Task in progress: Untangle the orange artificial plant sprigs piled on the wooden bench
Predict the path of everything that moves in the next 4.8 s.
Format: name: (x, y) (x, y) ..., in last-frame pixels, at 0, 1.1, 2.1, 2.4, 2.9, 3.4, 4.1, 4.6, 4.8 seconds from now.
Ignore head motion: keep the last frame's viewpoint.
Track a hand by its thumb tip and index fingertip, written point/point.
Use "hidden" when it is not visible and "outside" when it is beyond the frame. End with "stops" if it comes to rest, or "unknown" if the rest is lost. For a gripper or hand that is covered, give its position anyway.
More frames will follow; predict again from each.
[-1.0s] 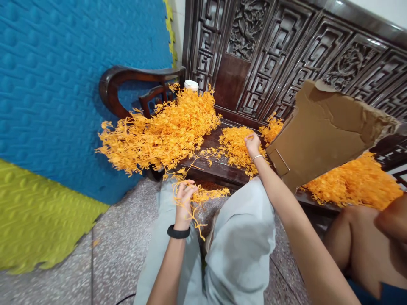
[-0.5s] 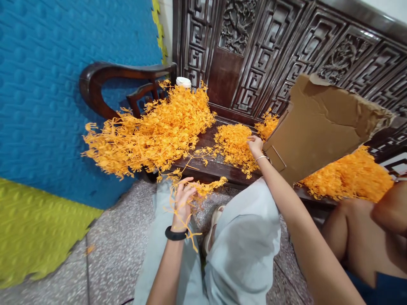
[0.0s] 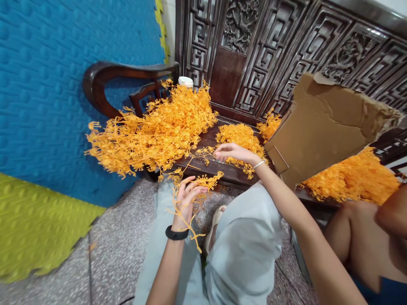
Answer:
orange artificial plant sprig: (196, 190) (198, 202) (194, 203) (197, 200) (195, 208) (195, 216) (195, 203) stops
left hand: (200, 187)/(195, 178) (197, 184)/(193, 184) (189, 185)/(184, 198) (189, 187)/(186, 198) (187, 190)/(183, 205) (188, 195)/(181, 210) (187, 184)/(183, 198) (186, 183)/(182, 198) (183, 183)/(180, 197)
right hand: (218, 156)/(215, 157) (193, 174)/(197, 176) (242, 140)/(244, 138) (246, 148)/(244, 146) (223, 155)/(223, 155) (198, 193)/(190, 191) (194, 179)/(196, 179) (192, 176)/(194, 177) (191, 176)/(193, 177)

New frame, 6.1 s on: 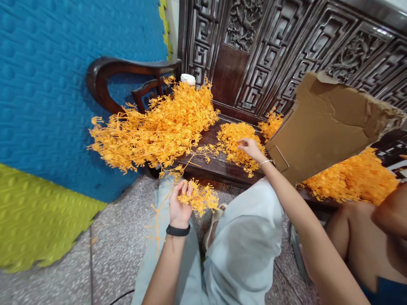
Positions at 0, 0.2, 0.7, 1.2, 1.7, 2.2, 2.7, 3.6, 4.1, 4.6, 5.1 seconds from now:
orange artificial plant sprig: (195, 199) (197, 204) (199, 206) (198, 200) (195, 191) (194, 192) (191, 190) (192, 194) (193, 198) (193, 195) (191, 184)
left hand: (185, 181)/(181, 195) (186, 182)/(183, 196) (190, 182)/(188, 197) (188, 182)/(186, 195) (183, 181)/(182, 195) (183, 180)/(181, 195) (180, 180)/(177, 196) (179, 182)/(177, 196) (178, 184)/(175, 199) (180, 185)/(178, 198) (177, 179)/(186, 170)
right hand: (238, 147)/(236, 144) (222, 154)/(220, 155) (202, 197)/(202, 189) (197, 192)/(194, 182) (198, 171)/(199, 168) (196, 164)/(199, 163) (198, 154)/(198, 154) (248, 147)/(246, 147) (248, 142)/(248, 142) (251, 142)/(248, 140) (222, 138)/(221, 139)

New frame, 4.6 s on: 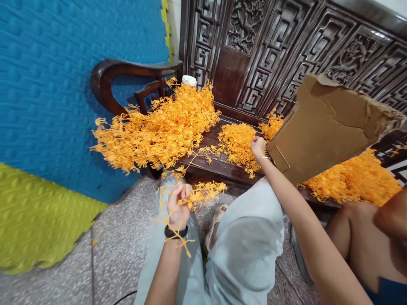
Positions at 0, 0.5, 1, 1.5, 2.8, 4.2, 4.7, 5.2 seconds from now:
orange artificial plant sprig: (196, 196) (194, 185) (190, 183) (189, 188) (195, 195) (194, 193) stops
left hand: (183, 185)/(181, 199) (180, 180)/(189, 170) (179, 181)/(185, 171) (182, 182)/(186, 192) (189, 182)/(185, 196) (187, 182)/(190, 189) (185, 181)/(186, 193) (186, 179)/(183, 195)
right hand: (252, 143)/(249, 141) (224, 140)/(223, 140) (195, 168)/(200, 166) (194, 170)/(197, 169) (240, 133)/(239, 131) (199, 182)/(199, 179) (196, 163)/(200, 161) (196, 161)/(197, 160)

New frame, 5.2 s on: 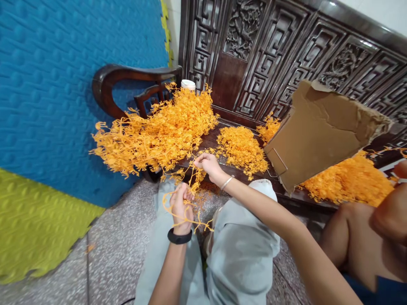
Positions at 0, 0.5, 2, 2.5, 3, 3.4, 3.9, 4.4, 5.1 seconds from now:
orange artificial plant sprig: (191, 194) (193, 197) (194, 199) (194, 194) (205, 196) (204, 194) (202, 194) (200, 192) (198, 193)
left hand: (187, 182)/(184, 197) (186, 186)/(184, 203) (192, 186)/(192, 191) (191, 183)/(191, 191) (207, 188)/(209, 191) (203, 187)/(204, 187) (201, 186)/(201, 186) (196, 184)/(195, 185) (199, 186)/(195, 184)
right hand: (196, 164)/(197, 162) (220, 136)/(220, 134) (189, 172)/(193, 170) (189, 171)/(191, 170) (246, 136)/(246, 134) (254, 148)/(253, 147) (224, 152)/(223, 157) (199, 182)/(200, 180) (196, 183)/(201, 181)

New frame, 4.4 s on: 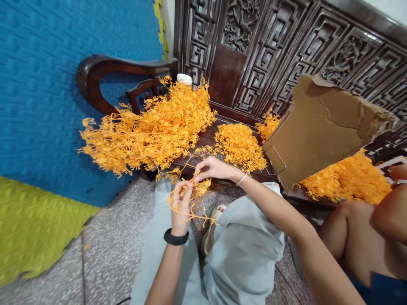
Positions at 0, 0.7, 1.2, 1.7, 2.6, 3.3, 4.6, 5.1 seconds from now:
left hand: (191, 184)/(191, 185) (194, 186)/(190, 184) (187, 186)/(190, 193) (181, 182)/(186, 189) (190, 185)/(189, 184) (191, 183)/(188, 176) (194, 184)/(195, 186) (195, 186)/(197, 198)
right hand: (194, 182)/(196, 180) (191, 183)/(196, 180) (190, 183)/(194, 181) (182, 174)/(189, 176) unknown

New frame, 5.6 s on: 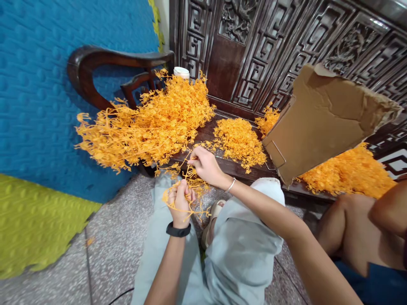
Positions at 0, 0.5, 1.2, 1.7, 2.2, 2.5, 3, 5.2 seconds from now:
orange artificial plant sprig: (192, 188) (190, 190) (194, 189) (192, 189) (192, 190) (191, 191) (189, 192) (200, 197)
left hand: (186, 179)/(186, 196) (183, 181)/(189, 190) (189, 180)/(195, 184) (189, 180)/(196, 179) (188, 180)/(192, 184) (190, 181)/(193, 191) (186, 182)/(187, 194) (211, 191)/(206, 201)
right hand: (190, 161)/(192, 163) (250, 123)/(252, 122) (257, 135)/(258, 134) (222, 131)/(221, 135) (185, 174)/(188, 172) (188, 169)/(192, 167) (184, 166)/(187, 168) (259, 137)/(259, 136)

